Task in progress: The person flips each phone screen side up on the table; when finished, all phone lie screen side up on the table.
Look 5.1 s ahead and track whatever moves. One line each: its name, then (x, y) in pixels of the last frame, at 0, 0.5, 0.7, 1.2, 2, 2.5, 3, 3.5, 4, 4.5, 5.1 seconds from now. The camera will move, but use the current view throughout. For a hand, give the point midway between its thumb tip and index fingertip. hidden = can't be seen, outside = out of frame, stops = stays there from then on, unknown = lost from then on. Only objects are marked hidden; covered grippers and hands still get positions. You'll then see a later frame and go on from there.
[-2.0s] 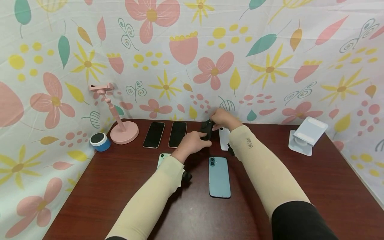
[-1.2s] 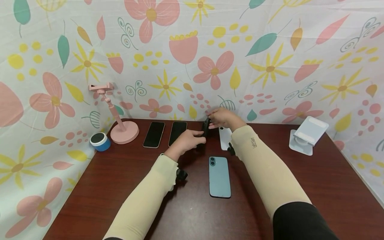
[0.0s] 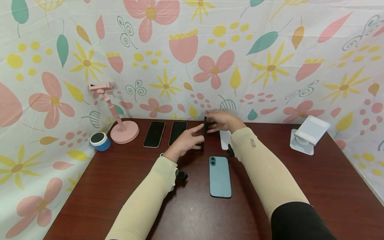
left hand: (210, 131) (209, 131) (209, 131) (207, 132) (204, 133) (203, 135) (203, 136) (202, 137) (202, 137) (203, 137) (205, 133)
right hand: (212, 113) (211, 115) (212, 114) (214, 118) (211, 121) (210, 123) (210, 123) (210, 124) (209, 124) (210, 124) (213, 120)

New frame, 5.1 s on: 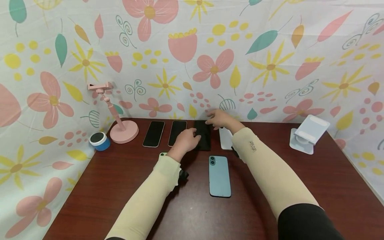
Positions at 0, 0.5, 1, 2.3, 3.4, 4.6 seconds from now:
left hand: (205, 132) (220, 131) (230, 136) (241, 148) (243, 147) (240, 145)
right hand: (213, 119) (223, 118) (232, 120) (232, 124) (234, 124) (236, 122)

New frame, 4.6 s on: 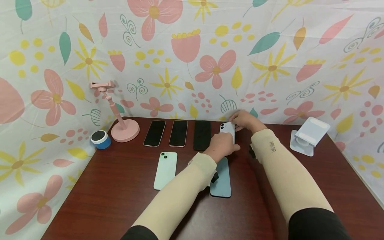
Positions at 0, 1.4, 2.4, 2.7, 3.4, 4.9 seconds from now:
left hand: (241, 146) (235, 134) (230, 135) stops

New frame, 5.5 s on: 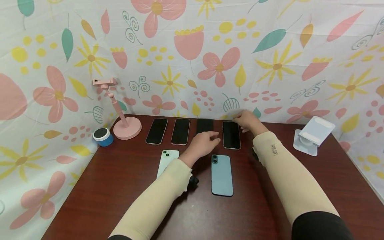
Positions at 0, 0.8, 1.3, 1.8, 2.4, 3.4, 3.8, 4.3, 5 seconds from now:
left hand: (226, 136) (193, 139) (174, 155) (176, 168) (180, 180) (178, 181) (180, 175) stops
right hand: (240, 120) (217, 121) (195, 133) (183, 144) (180, 149) (178, 153) stops

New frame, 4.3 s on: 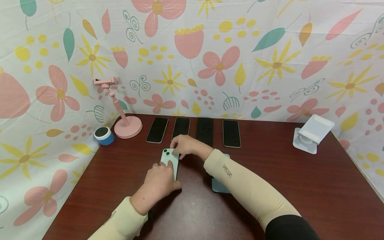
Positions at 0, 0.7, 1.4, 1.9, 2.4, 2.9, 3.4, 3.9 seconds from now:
left hand: (180, 173) (181, 174) (178, 171) (176, 166) (176, 163) (174, 160) (172, 158) (170, 157)
right hand: (178, 152) (180, 151) (180, 149) (177, 145) stops

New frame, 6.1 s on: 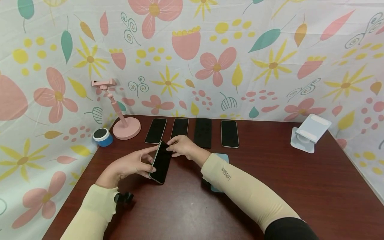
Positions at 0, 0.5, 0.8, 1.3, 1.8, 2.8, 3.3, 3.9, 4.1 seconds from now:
left hand: (163, 158) (162, 160) (162, 161) (162, 163) (162, 163) (185, 154) (206, 164) (219, 170) (223, 173)
right hand: (173, 147) (172, 150) (172, 150) (172, 151) (172, 152) (188, 136) (206, 137) (221, 143) (224, 147)

